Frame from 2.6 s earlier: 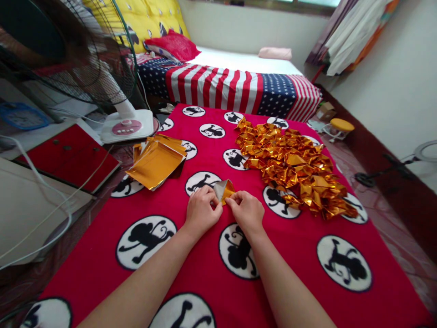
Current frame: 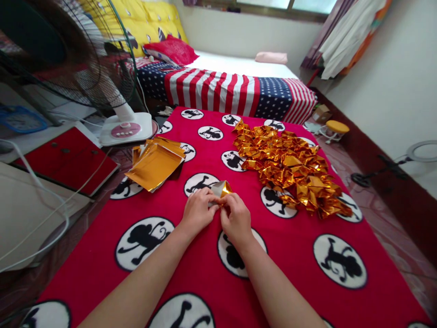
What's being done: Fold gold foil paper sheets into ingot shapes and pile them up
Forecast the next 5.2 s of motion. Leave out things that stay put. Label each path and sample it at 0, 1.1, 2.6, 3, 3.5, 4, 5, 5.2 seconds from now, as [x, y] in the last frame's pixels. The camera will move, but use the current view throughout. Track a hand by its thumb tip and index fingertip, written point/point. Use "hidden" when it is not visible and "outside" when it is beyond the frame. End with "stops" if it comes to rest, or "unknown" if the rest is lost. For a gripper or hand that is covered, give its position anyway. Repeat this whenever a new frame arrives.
left hand: [217, 205]/[221, 202] [210, 194]/[210, 180] [208, 201]/[215, 202] [203, 201]/[219, 201] [212, 204]/[219, 204] [217, 208]/[221, 209] [219, 205]/[220, 206] [216, 202]/[218, 202]

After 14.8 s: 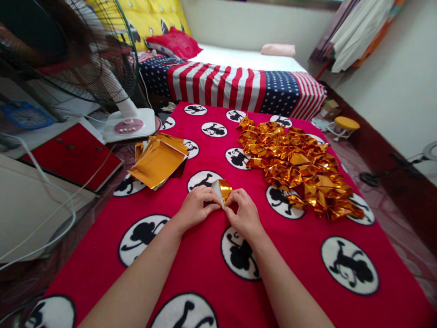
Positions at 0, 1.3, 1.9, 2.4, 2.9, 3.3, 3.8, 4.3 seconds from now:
left hand: [220, 205]/[222, 208] [220, 201]/[223, 202] [216, 198]/[224, 202] [202, 189]/[210, 182] [208, 194]/[221, 193] [217, 190]/[220, 191] [214, 191]/[223, 190] [214, 197]/[226, 195]
right hand: [229, 207]/[227, 207] [229, 209]/[223, 208] [224, 209]/[223, 209] [227, 207]/[224, 210] [237, 204]/[233, 206] [241, 201]/[239, 203] [240, 200]/[237, 196] [237, 200]/[231, 198]

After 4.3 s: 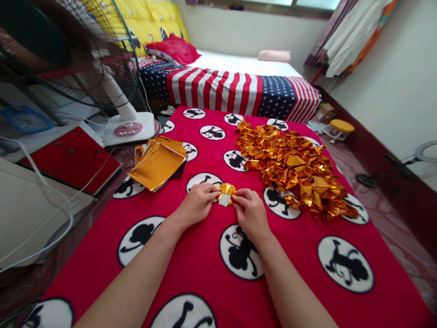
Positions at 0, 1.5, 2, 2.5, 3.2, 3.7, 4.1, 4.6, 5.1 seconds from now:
left hand: [213, 198]/[225, 197] [222, 187]/[222, 189] [224, 186]/[221, 188] [225, 188]/[220, 186] [224, 189]/[220, 189] [223, 190]/[223, 188] [225, 191]/[226, 192] [231, 191]/[229, 197] [226, 185]/[223, 182]
right hand: [236, 201]/[230, 199] [237, 193]/[235, 196] [238, 193]/[236, 195] [238, 192]/[238, 195] [235, 192]/[237, 191] [235, 189]/[233, 191] [232, 191]/[231, 195] [232, 191]/[230, 197] [236, 187]/[232, 189]

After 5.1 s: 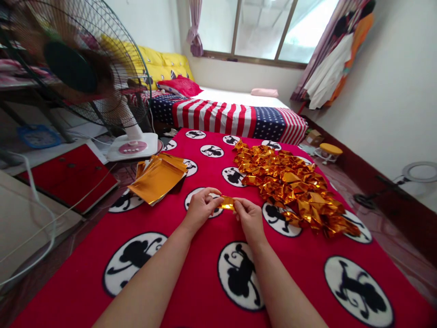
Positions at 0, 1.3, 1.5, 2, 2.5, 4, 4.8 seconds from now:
folded gold foil paper: [227, 203] [236, 194] [231, 196] [226, 200] [224, 198] [226, 199] [227, 201]
left hand: [224, 198]/[221, 196] [205, 184]/[208, 186] [225, 201]/[217, 180] [228, 207]/[228, 193] [223, 205]/[226, 188] [215, 200]/[217, 203] [215, 203]/[217, 206]
right hand: [234, 201]/[231, 203] [252, 195]/[255, 196] [245, 196]/[247, 196] [240, 197]/[240, 196] [235, 199]/[235, 196] [236, 203]/[230, 197] [238, 203]/[231, 198]

